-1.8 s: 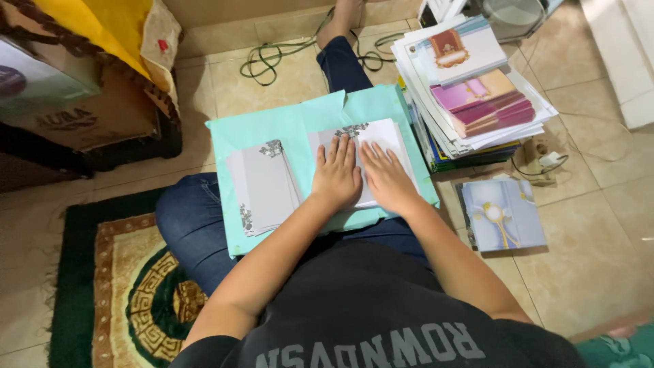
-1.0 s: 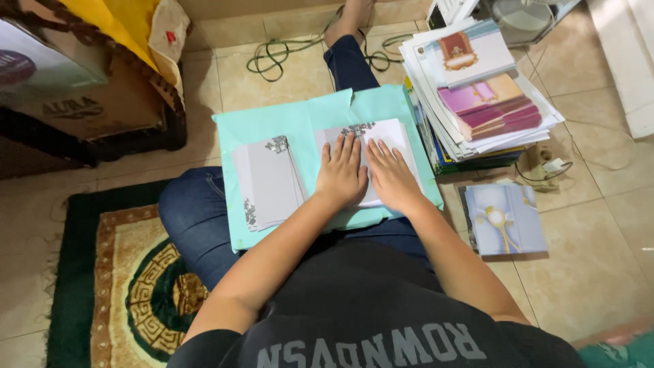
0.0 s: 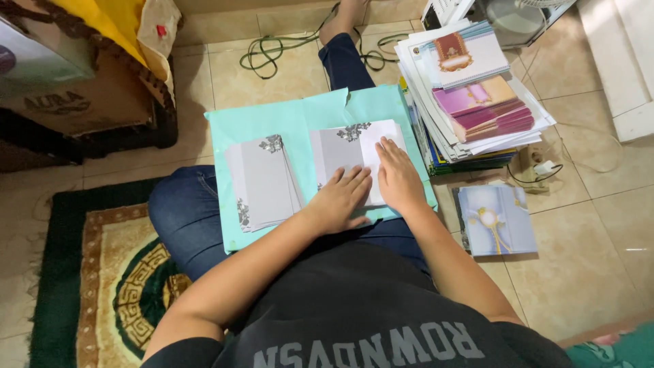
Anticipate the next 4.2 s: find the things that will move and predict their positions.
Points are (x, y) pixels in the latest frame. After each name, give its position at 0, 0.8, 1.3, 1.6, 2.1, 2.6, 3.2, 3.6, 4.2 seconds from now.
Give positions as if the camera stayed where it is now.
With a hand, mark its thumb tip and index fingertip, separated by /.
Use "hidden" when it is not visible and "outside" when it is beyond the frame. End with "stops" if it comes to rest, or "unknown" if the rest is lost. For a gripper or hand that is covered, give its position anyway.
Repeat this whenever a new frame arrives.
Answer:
grey floral invitation card: (340, 167) (266, 183) stops
grey floral invitation card: (386, 138) (386, 138) (360, 156) (360, 159) (361, 160) (355, 162) (363, 159) (360, 160) (347, 163)
left hand: (364, 216)/(372, 177) (302, 222)/(309, 198) (379, 181)/(383, 164) (370, 180)/(371, 165) (369, 178)/(367, 171) (363, 156)/(365, 160) (368, 160)/(364, 161) (368, 160)/(365, 160) (366, 170)/(359, 163)
right hand: (383, 165)/(376, 143) (383, 165)/(377, 145) (388, 165)/(386, 147) (396, 166)/(405, 152) (401, 169)/(408, 163) (376, 182)/(367, 180) (395, 189)/(382, 191) (394, 170)/(390, 158) (388, 178)/(373, 171)

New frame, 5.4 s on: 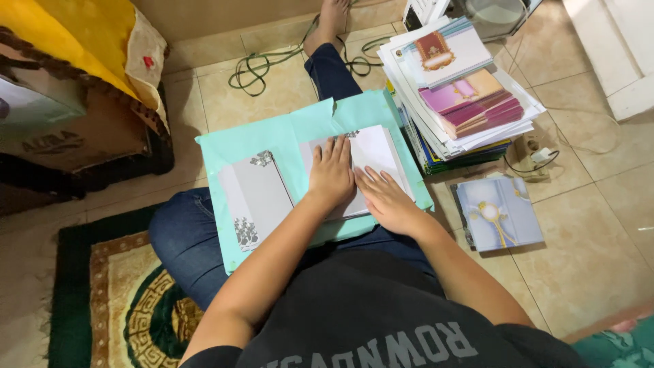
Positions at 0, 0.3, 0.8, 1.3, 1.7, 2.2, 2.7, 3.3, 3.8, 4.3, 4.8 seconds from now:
left hand: (350, 168)/(348, 142) (347, 168)/(342, 142) (345, 166)/(338, 140) (344, 165)/(338, 141) (345, 165)/(338, 141) (349, 158)/(344, 135) (346, 163)/(339, 139) (345, 161)/(338, 138) (347, 154)/(344, 133) (347, 166)/(337, 141) (345, 166)/(336, 141)
right hand: (368, 200)/(352, 177) (366, 191)/(349, 169) (367, 200)/(352, 173) (357, 173)/(344, 150) (358, 176)/(347, 153) (364, 193)/(353, 169) (353, 162)/(344, 139) (356, 164)/(340, 144) (365, 193)/(354, 170) (362, 183)/(348, 160) (353, 161)/(337, 141)

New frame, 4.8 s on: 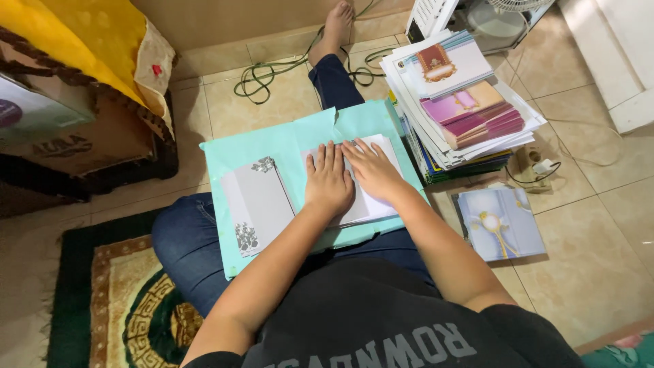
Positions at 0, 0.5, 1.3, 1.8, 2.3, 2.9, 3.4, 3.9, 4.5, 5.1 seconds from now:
right hand: (355, 169)/(340, 150) (368, 207)/(354, 183) (368, 212)/(358, 186) (353, 172)/(344, 150) (360, 190)/(352, 167) (356, 180)/(349, 157) (367, 202)/(351, 182) (352, 166)/(337, 149) (359, 190)/(351, 169) (364, 202)/(355, 177)

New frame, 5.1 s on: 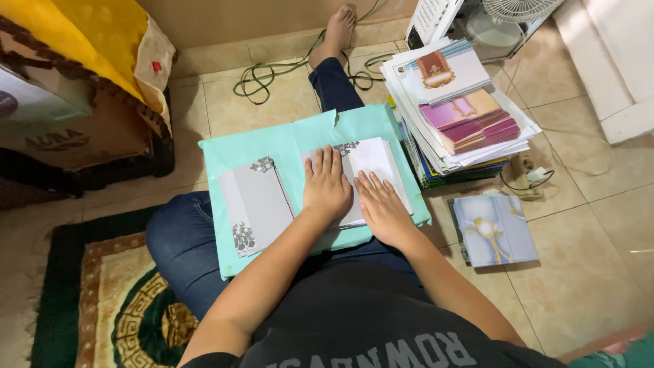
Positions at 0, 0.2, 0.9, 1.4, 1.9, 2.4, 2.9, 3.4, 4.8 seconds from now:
grey floral invitation card: (333, 186) (333, 186) (332, 187) (332, 187) (314, 194) (262, 207) stops
left hand: (345, 178)/(336, 153) (344, 179)/(336, 153) (349, 171)/(344, 149) (351, 219)/(362, 195) (312, 233)/(332, 215) (315, 231)/(312, 204) (361, 206)/(359, 177) (340, 190)/(329, 167) (363, 186)/(364, 183)
right hand: (361, 203)/(354, 179) (357, 188)/(348, 164) (361, 208)/(354, 184) (362, 171)/(348, 157) (363, 171)/(352, 158) (357, 174)/(351, 161) (394, 193)/(403, 178) (392, 194)/(405, 176) (388, 196)/(384, 188)

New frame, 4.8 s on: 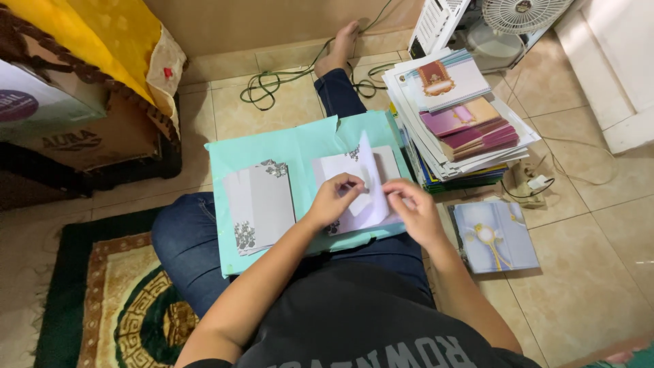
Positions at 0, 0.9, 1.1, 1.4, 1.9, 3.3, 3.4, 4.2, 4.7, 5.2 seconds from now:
grey floral invitation card: (363, 186) (342, 192) stops
left hand: (363, 188)/(364, 185) (347, 186)/(332, 152) (359, 189)/(360, 167) (355, 183)/(352, 157) (355, 179)/(353, 155) (356, 178)/(351, 154) (355, 178)/(351, 155) (356, 178)/(352, 155) (358, 176)/(354, 153) (360, 185)/(354, 161)
right hand: (387, 198)/(383, 190) (369, 203)/(359, 183) (372, 204)/(359, 183) (374, 204)/(360, 180) (372, 196)/(357, 175) (371, 205)/(360, 182) (367, 188)/(355, 165) (367, 184)/(359, 162) (377, 216)/(369, 190) (371, 198)/(360, 173)

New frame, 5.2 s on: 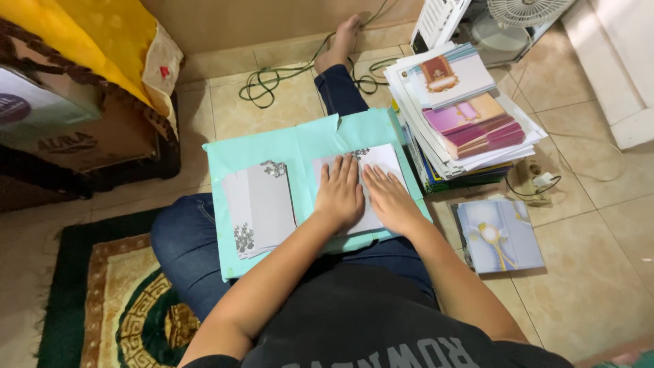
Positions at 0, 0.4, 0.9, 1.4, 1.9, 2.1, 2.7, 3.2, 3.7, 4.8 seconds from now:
right hand: (372, 198)/(361, 173) (372, 196)/(363, 170) (375, 211)/(367, 185) (366, 184)/(360, 161) (371, 196)/(363, 172) (367, 188)/(359, 164) (367, 185)/(351, 166) (378, 215)/(359, 192) (364, 184)/(357, 161) (372, 212)/(361, 189)

